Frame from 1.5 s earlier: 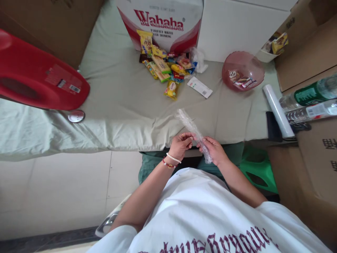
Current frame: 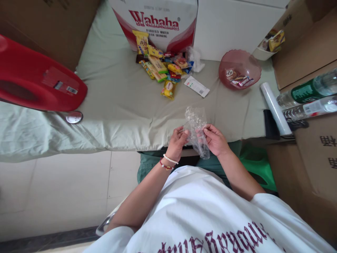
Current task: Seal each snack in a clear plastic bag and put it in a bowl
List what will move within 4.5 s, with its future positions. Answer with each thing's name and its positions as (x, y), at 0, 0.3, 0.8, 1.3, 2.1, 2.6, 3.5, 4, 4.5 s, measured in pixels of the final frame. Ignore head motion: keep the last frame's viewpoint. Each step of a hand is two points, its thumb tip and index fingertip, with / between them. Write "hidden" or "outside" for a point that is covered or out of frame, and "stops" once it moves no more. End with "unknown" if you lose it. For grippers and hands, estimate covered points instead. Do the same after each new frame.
clear plastic bag: (196, 131) (194, 137) (188, 134) (188, 130) (193, 120) (186, 106) (200, 101) (197, 112) (194, 114)
left hand: (189, 130)/(185, 129) (188, 128)/(183, 132) (178, 124)/(174, 128) (185, 128)/(179, 119) (175, 109)/(178, 111) (163, 95)/(159, 101) (173, 103)/(169, 106) (176, 101)/(175, 99) (175, 103)/(175, 102)
right hand: (203, 129)/(204, 129) (208, 129)/(204, 130) (201, 136)/(202, 133) (203, 125)/(196, 126) (198, 107)/(202, 111) (201, 100)/(204, 102) (183, 112)/(179, 110) (186, 131)/(178, 124) (166, 136)/(159, 133)

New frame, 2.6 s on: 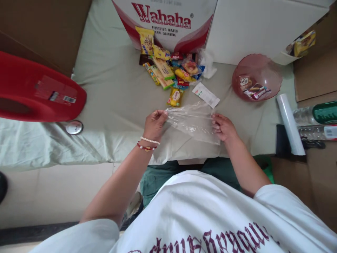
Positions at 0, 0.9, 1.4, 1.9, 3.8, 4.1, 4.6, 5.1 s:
clear plastic bag: (195, 122) (210, 116) (206, 128) (203, 130) (191, 131) (187, 134) (187, 135) (184, 136)
green-edged wafer snack packs: (163, 72) (163, 72) (163, 72) (163, 72) (163, 72) (161, 72) (170, 50) (160, 71)
pink snack packet: (190, 67) (190, 67) (190, 67) (190, 67) hidden (208, 80) stops
left hand: (171, 111)/(166, 115) (182, 119)/(176, 120) (184, 113)/(183, 111) (184, 119)/(183, 118) (177, 135)/(182, 124) (182, 136)/(179, 120) (182, 138)/(175, 121) (181, 137)/(175, 121)
right hand: (212, 115)/(215, 117) (191, 126)/(186, 122) (193, 147)/(185, 139) (171, 151)/(165, 147) unknown

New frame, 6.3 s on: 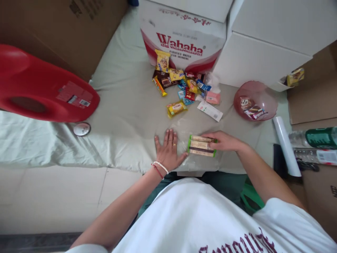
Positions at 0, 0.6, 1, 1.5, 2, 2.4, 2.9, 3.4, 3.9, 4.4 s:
green-edged wafer snack packs: (202, 145) (197, 136) (200, 131) (198, 134) (208, 132) (190, 134) (191, 136) (192, 137) (195, 137) (195, 137)
left hand: (187, 152)/(178, 133) (180, 150)/(172, 131) (182, 152)/(172, 131) (179, 158)/(170, 133) (179, 158)/(171, 133) (178, 157)/(171, 133) (179, 157)/(171, 133) (179, 157)/(171, 133) (170, 152)/(169, 137) (167, 141)/(166, 143)
right hand: (207, 146)/(199, 139) (201, 145)/(195, 133) (202, 137)/(200, 123) (201, 141)/(196, 129) (209, 139)/(206, 125) (192, 141)/(188, 129) (192, 141)/(188, 131) (193, 142)/(189, 131) (208, 165)/(207, 151) (218, 145)/(213, 144)

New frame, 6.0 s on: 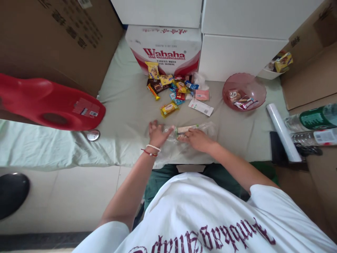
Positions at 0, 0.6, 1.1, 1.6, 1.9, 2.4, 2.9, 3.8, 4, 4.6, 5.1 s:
clear plastic bag: (183, 135) (193, 134) (190, 131) (184, 128) (184, 125) (256, 82) (242, 90) stops
green-edged wafer snack packs: (186, 131) (190, 130) (189, 130) (184, 128) (184, 125) (256, 82) (242, 90) stops
pink snack packet: (202, 95) (202, 95) (202, 95) (202, 95) (202, 95) (202, 95) (202, 95) (204, 95) (169, 98) stops
clear plastic bag: (202, 84) (202, 84) (202, 84) (202, 84) (202, 84) (202, 84) (202, 84) (202, 84) (201, 86) (203, 87) (200, 105)
left hand: (172, 129)/(166, 130) (191, 139)/(193, 132) (190, 144)/(193, 131) (170, 149)/(174, 143) (165, 146)/(167, 141) stops
right hand: (188, 140)/(179, 140) (197, 137)/(192, 137) (198, 127)/(198, 128) (172, 134)/(180, 128) (178, 132)/(180, 127) (258, 84)/(262, 79) (249, 87)/(247, 92) (203, 97)/(203, 96) (203, 83)/(203, 82) (213, 104)/(213, 105) unknown

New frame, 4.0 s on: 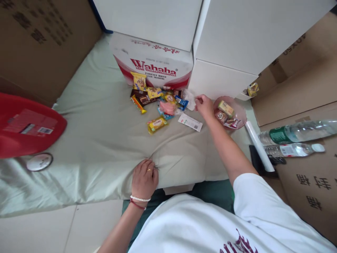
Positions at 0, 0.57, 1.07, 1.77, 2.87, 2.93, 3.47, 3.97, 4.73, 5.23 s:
clear plastic bag: (191, 103) (192, 103) (191, 121) (187, 164) (186, 165) (183, 167) (192, 170) (195, 165) (188, 166) (190, 163)
left hand: (153, 168)/(156, 164) (153, 168)/(156, 164) (153, 169)/(156, 165) (191, 164)/(187, 167) (178, 174)/(175, 173) (179, 175)/(176, 174) (188, 175)/(184, 170) (196, 175)/(190, 172) (180, 160)/(176, 155) (172, 151)/(170, 153)
right hand: (193, 101)/(193, 99) (202, 120)/(202, 121) unknown

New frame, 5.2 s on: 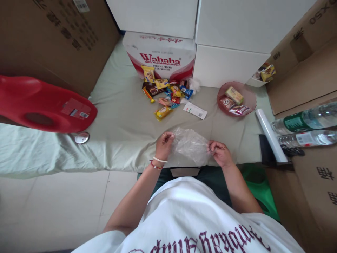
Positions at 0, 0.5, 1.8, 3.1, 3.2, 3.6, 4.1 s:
clear plastic bag: (191, 145) (185, 146) (182, 143) (168, 132) (165, 132) (172, 130) (177, 139)
left hand: (174, 134)/(174, 137) (165, 132)/(164, 134) (180, 144)/(178, 145) (155, 134)/(151, 141) (160, 135)/(161, 148) (176, 143)/(173, 143) (154, 146)/(147, 145)
right hand: (211, 151)/(213, 152) (217, 138)/(211, 138) (176, 140)/(177, 140) (190, 128)/(188, 131) (180, 130)/(182, 130) (182, 130)/(179, 140) (198, 141)/(201, 144)

